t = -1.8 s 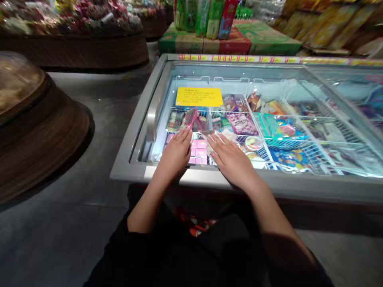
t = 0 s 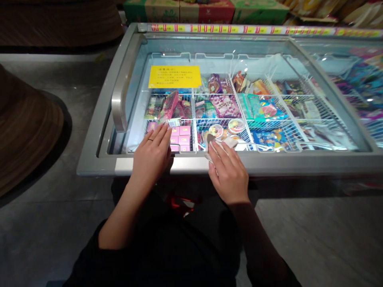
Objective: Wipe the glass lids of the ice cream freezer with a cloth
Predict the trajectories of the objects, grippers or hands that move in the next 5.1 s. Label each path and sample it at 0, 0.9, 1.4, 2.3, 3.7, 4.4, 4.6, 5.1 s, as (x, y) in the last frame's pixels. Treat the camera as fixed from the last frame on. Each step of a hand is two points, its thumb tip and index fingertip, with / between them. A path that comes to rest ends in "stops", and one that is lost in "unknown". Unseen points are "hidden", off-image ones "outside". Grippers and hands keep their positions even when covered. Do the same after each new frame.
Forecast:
white cloth: (220, 147) (213, 139) (214, 129) (208, 129) (214, 103) (221, 100) (220, 114) (222, 98)
left hand: (166, 142)/(176, 123) (185, 139)/(190, 123) (184, 138)/(189, 124) (184, 139)/(189, 124) (186, 139)/(188, 124) (187, 139)/(189, 125) (189, 133)/(193, 120) (191, 102)/(191, 90)
right hand: (211, 162)/(203, 142) (206, 157)/(199, 138) (207, 146)/(196, 135) (205, 141)/(194, 130) (208, 113)/(202, 103) (214, 109)/(209, 99) (216, 123)/(206, 114) (214, 106)/(209, 97)

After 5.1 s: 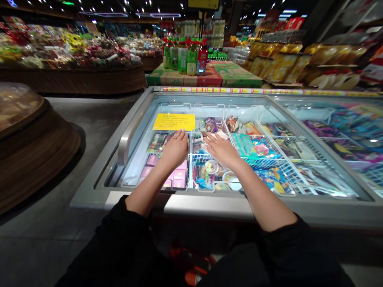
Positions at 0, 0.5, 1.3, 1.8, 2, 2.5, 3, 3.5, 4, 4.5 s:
white cloth: (213, 140) (201, 136) (205, 127) (200, 125) (207, 126) (202, 122) (201, 125) (205, 127) (207, 123) (201, 121)
left hand: (185, 142)/(187, 133) (190, 135)/(192, 128) stops
right hand: (206, 147)/(203, 138) (197, 142)/(193, 135) (200, 132)/(199, 125) (196, 130)/(194, 124) (202, 130)/(201, 124) (198, 125)/(197, 120) (196, 130)/(195, 124) (201, 130)/(200, 124) (200, 126)/(202, 120) (197, 122)/(197, 117)

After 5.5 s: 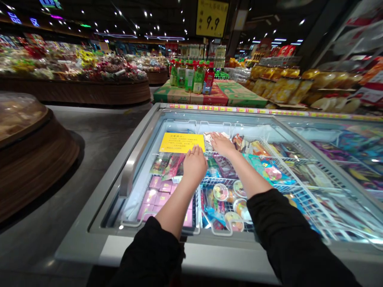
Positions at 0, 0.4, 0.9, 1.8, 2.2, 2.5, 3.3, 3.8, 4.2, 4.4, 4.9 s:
white cloth: (215, 139) (213, 143) (210, 136) (211, 135) (205, 131) (212, 131) (215, 127) (216, 131) (206, 126) (212, 127) (205, 123)
left hand: (203, 157)/(200, 148) (202, 152)/(199, 143) (202, 152)/(200, 143) (203, 153)/(200, 144) (203, 153)/(201, 144) (203, 153)/(202, 144) (202, 152)/(201, 145) (200, 133)/(198, 128) stops
right hand: (211, 142)/(211, 135) (209, 145)/(206, 139) (205, 137)/(204, 133) (208, 137)/(206, 132) (201, 132)/(199, 128) (208, 131)/(207, 127) (210, 128)/(211, 125) (214, 132)/(212, 128) (204, 128)/(202, 124) (209, 129)/(206, 126) (202, 126)/(199, 123)

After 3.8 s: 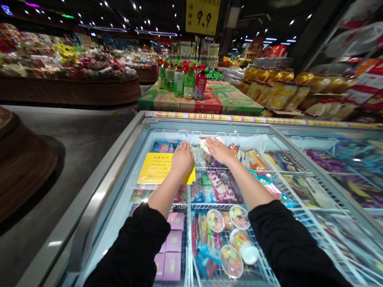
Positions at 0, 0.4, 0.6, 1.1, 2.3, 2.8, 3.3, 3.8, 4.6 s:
white cloth: (209, 144) (199, 138) (205, 140) (196, 134) (198, 126) (196, 123) (203, 124) (200, 128) (206, 124)
right hand: (207, 146)/(205, 139) (196, 141)/(193, 135) (201, 143)/(198, 137) (193, 138)/(190, 133) (194, 129)/(192, 125) (192, 124)/(192, 120) (196, 124)/(198, 121) (195, 129)/(194, 126) (202, 126)/(201, 122)

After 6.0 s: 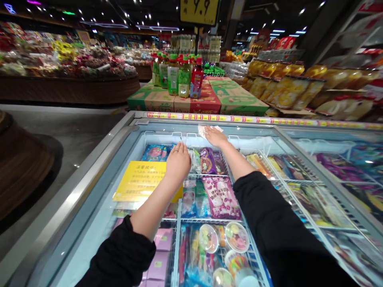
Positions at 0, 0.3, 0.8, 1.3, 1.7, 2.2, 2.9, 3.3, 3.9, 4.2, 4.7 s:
white cloth: (209, 132) (201, 125) (210, 125) (211, 133) (196, 136) (200, 131) (205, 136) (206, 142) (210, 145) (204, 145) (207, 147)
left hand: (187, 154)/(185, 145) (196, 151)/(193, 142) (195, 151)/(193, 143) (195, 151)/(194, 144) (196, 152)/(195, 147) (196, 152)/(196, 150) (191, 174)/(192, 162) (191, 185)/(191, 173) stops
right hand: (203, 133)/(203, 128) (195, 128)/(194, 124) (205, 127)/(205, 122) (208, 136)/(205, 131) (195, 139)/(189, 134) (198, 135)/(194, 130) (201, 139)/(196, 134) (203, 146)/(200, 138) (205, 148)/(203, 140) (199, 150)/(196, 142) (203, 149)/(201, 141)

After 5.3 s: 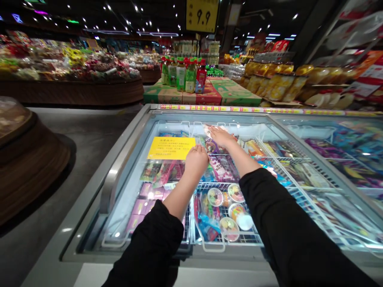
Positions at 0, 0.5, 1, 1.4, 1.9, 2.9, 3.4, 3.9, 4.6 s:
white cloth: (214, 131) (216, 137) (215, 147) (208, 146) (213, 145) (223, 164) (224, 168) (217, 177) (218, 177)
left hand: (205, 154)/(204, 148) (202, 167)/(202, 157) (201, 168)/(202, 157) (201, 167)/(202, 157) (200, 166)/(202, 157) (200, 166)/(203, 157) (199, 172)/(201, 162) (196, 188)/(199, 175) (196, 188)/(200, 175)
right hand: (211, 133)/(209, 128) (213, 140)/(209, 134) (214, 151)/(208, 143) (206, 151)/(201, 143) (210, 148)/(207, 140) (221, 167)/(213, 155) (220, 171)/(213, 160) (213, 184)/(205, 170) (213, 185)/(205, 170)

